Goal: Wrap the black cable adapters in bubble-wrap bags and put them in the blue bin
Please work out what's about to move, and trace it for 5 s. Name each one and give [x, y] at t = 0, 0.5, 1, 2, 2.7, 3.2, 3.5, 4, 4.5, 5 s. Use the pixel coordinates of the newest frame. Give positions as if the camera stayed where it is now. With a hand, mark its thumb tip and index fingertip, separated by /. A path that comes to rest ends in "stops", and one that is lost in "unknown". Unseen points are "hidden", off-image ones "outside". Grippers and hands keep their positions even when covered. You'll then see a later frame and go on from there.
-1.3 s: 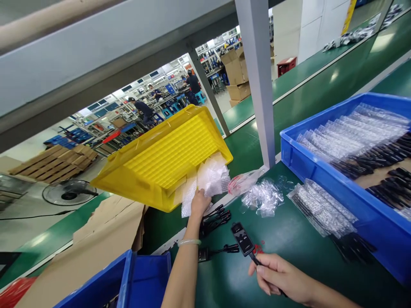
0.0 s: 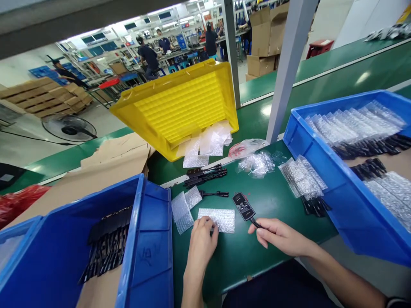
black cable adapter: [244, 206] [243, 227] [242, 229] [233, 223] hidden hidden hidden hidden hidden hidden
black cable adapter: [202, 194] [202, 194] [202, 194] [202, 194] [199, 194] [196, 201] [194, 202] [208, 215] [204, 220] [207, 242]
bubble-wrap bag: [216, 220] [212, 225] [212, 228] [229, 220] [304, 176] [294, 177] [298, 174] hidden hidden hidden
bubble-wrap bag: [193, 198] [193, 198] [193, 198] [193, 198] [195, 195] [193, 202] [191, 203] [199, 220] [218, 230] [218, 230]
left hand: [216, 225]/[218, 230] [230, 225]/[233, 230] [229, 228]/[230, 231] [242, 238]/[246, 241] [194, 196]/[195, 188] [197, 202]/[195, 196] [196, 204]/[194, 198] [206, 219]/[208, 210] [206, 234]/[204, 212] [204, 248]/[211, 231]
right hand: [255, 229]/[250, 237] [260, 243]/[253, 250] [259, 243]/[253, 249] [253, 235]/[246, 216] [306, 196]/[299, 178] [284, 190]/[281, 180] [294, 186]/[291, 176] [218, 219]/[215, 212] [222, 215]/[220, 216] [217, 232]/[205, 234]

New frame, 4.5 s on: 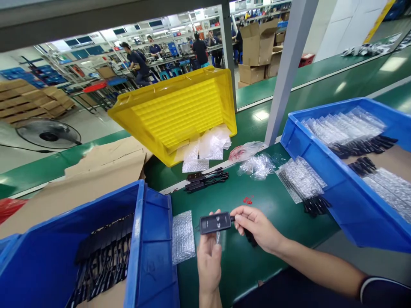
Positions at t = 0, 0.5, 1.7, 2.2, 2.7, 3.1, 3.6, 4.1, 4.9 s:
black cable adapter: [215, 223] [224, 244] [225, 247] [226, 245] [235, 245] [221, 244] [237, 225] [272, 223] [274, 237]
bubble-wrap bag: [218, 237] [218, 237] [218, 237] [218, 237] [218, 237] [218, 237] [218, 237] [241, 237] [270, 236]
left hand: [217, 237]/[211, 215] [219, 252]/[223, 234] [226, 258]/[228, 238] [226, 255]/[227, 237] [236, 255]/[234, 236] [218, 250]/[217, 235] [235, 229]/[234, 220] [257, 240]/[260, 245] [275, 252]/[277, 239]
right hand: [234, 216]/[230, 218] [233, 233]/[220, 236] [237, 250]/[230, 258] [239, 253]/[231, 260] [240, 232]/[239, 241] [264, 164]/[260, 163] [265, 236]/[257, 249] [298, 239]/[286, 244] [285, 240]/[269, 234]

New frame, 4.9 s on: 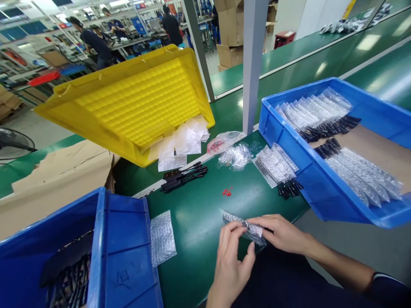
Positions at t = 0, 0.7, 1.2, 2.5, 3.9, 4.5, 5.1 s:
bubble-wrap bag: [243, 228] [280, 161] hidden hidden hidden hidden hidden
bunch of bubble-wrapped adapters: [277, 169] [280, 169] [279, 171] [266, 196] [262, 215] [266, 211] outside
left hand: [247, 243]/[248, 230] [261, 171]/[271, 162] [260, 178]/[273, 159] [258, 233]/[255, 219] [252, 231]/[267, 220] [261, 224]/[270, 212] [370, 127]/[384, 123]
right hand: [257, 229]/[243, 225] [260, 202]/[254, 189] [266, 184]/[261, 180] [270, 213]/[271, 175] [276, 208]/[267, 190] [279, 201]/[273, 181] outside

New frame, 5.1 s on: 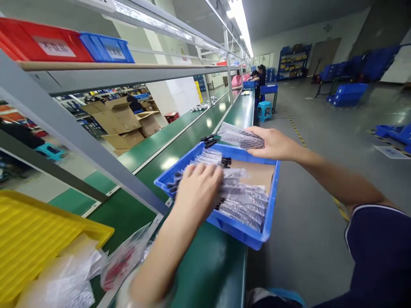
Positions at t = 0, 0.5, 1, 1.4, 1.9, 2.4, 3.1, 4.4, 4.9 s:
bunch of bubble-wrapped adapters: [222, 167] [247, 169] [251, 173] [252, 173] [251, 175] [250, 174] [252, 173] [238, 181] [238, 181]
left hand: [213, 186]/[219, 178] [251, 185]/[252, 172] [253, 184]/[253, 183] [254, 181]/[253, 179] [243, 174]/[242, 177] [238, 179]/[235, 181] [235, 177]/[236, 176] outside outside
right hand: [250, 150]/[241, 135] [253, 168]/[248, 162] [258, 170]/[260, 164] [258, 174]/[262, 175] [249, 169]/[252, 170] [244, 177]/[241, 169] [245, 170]/[246, 168] unknown

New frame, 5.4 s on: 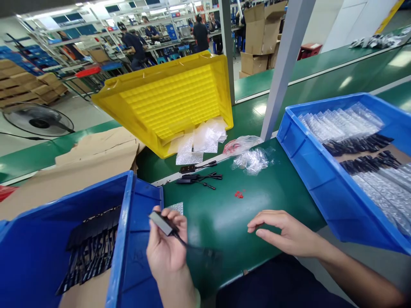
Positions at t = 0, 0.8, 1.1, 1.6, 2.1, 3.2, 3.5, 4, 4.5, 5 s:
black cable adapter: [163, 223] [215, 248] [214, 250] [215, 248] [190, 246] [219, 211] [230, 206] [225, 231] [230, 229] [293, 178]
bubble-wrap bag: [175, 210] [175, 210] [175, 210] [175, 210] [175, 210] [197, 222] [196, 226] [197, 231] [227, 226] [290, 175]
left hand: [153, 216]/[160, 208] [207, 244]/[220, 223] [206, 249]/[213, 228] [207, 253]/[215, 227] [172, 249]/[186, 224] [203, 232]/[204, 236] [220, 219]/[218, 218] [211, 227]/[213, 233] [238, 244]/[243, 245] [184, 184]/[182, 176]
right hand: [255, 231]/[249, 234] [228, 239]/[215, 240] [226, 244]/[212, 243] [224, 240]/[217, 243] [250, 168]/[249, 171] [234, 229]/[227, 232] [244, 225]/[236, 226] [245, 240]/[242, 252] [241, 237]/[230, 225] [299, 189]/[296, 177]

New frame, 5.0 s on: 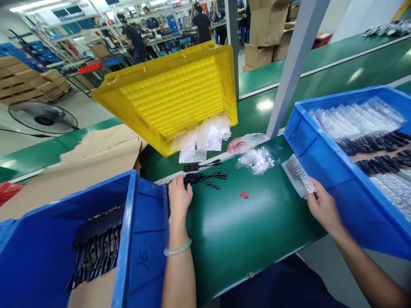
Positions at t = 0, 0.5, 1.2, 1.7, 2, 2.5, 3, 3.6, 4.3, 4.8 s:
black cable adapter: [187, 181] [189, 199] [176, 206] [200, 210] [201, 216] stops
black cable adapter: [195, 176] [195, 176] [196, 196] [189, 201] stops
left hand: [188, 184]/[186, 175] [193, 199]/[190, 196] [167, 203]/[175, 199] [190, 206]/[202, 196] [192, 213]/[211, 213] [190, 214]/[203, 200] [192, 215]/[207, 202] [189, 215]/[205, 200] [190, 215]/[204, 204] [193, 217]/[210, 205]
right hand: [309, 190]/[306, 178] [277, 192]/[271, 179] [295, 177]/[304, 164] [258, 189]/[254, 185] [209, 210]/[199, 208] [207, 217]/[198, 220] [210, 212]/[196, 209] [209, 217]/[198, 218] [208, 216]/[197, 218] [204, 204]/[201, 208]

